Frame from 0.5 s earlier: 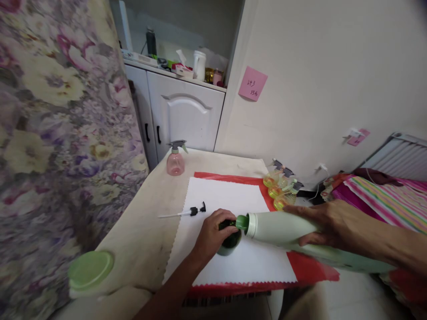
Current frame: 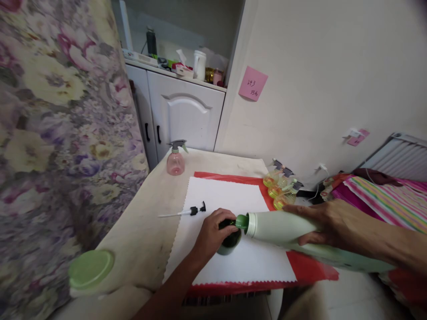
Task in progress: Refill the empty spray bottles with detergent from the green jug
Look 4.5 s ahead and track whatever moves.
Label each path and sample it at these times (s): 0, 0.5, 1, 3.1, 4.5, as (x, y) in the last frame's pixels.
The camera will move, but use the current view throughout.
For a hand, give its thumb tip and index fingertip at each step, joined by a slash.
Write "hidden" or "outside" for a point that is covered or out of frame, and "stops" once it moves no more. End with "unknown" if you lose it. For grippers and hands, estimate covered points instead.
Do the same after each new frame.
pale green detergent jug: (312, 235) (312, 235) (312, 235) hidden (240, 182)
left hand: (236, 228)/(238, 221) (236, 228)/(238, 221) (236, 228)/(238, 221) (235, 226)/(238, 220) (214, 212)/(220, 214)

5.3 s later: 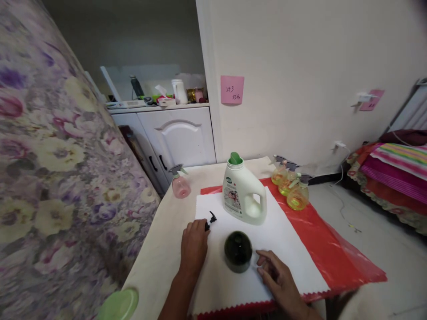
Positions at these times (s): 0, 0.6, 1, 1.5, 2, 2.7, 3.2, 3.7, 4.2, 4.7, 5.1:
black pump head with tube: (208, 224) (202, 219) (229, 222) (237, 228) (235, 229) stops
left hand: (206, 232)/(208, 225) (207, 224)/(199, 214) (235, 230)/(227, 217) (241, 235)/(237, 223) (241, 240)/(237, 229) (241, 245)/(238, 229) (241, 242)/(239, 233) (239, 243)/(237, 233) (244, 242)/(242, 232) (243, 243)/(243, 231) (240, 244)/(241, 231)
right hand: (260, 268)/(256, 255) (260, 268)/(256, 258) (261, 267)/(256, 259) (261, 269)/(256, 259) (249, 269)/(251, 237) (238, 272)/(246, 232) stops

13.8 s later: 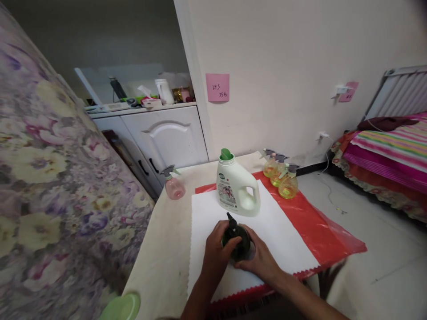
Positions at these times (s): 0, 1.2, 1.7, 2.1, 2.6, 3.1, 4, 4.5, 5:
dark green round bottle: (240, 244) (240, 255) (246, 254) (244, 246) (243, 241) (242, 244) (301, 203) stops
black pump head with tube: (232, 224) (219, 222) (229, 221) (235, 216) (239, 220) (240, 225) (307, 182) stops
left hand: (237, 237)/(237, 229) (229, 236)/(229, 226) (247, 269)/(235, 222) (251, 265)/(235, 223) (244, 256)/(232, 227) (236, 258)/(229, 232) (229, 244)/(227, 235) unknown
right hand: (236, 267)/(239, 225) (257, 256)/(237, 238) (258, 236)/(241, 242) (260, 232)/(244, 232) (245, 254)/(249, 226) (237, 262)/(248, 222) (299, 208)/(305, 189) stops

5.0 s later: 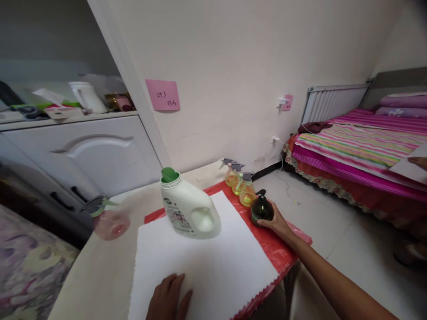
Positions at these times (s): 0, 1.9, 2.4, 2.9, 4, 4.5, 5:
pink spray bottle: (110, 223) (109, 232) (107, 229) (124, 263) (177, 291) outside outside

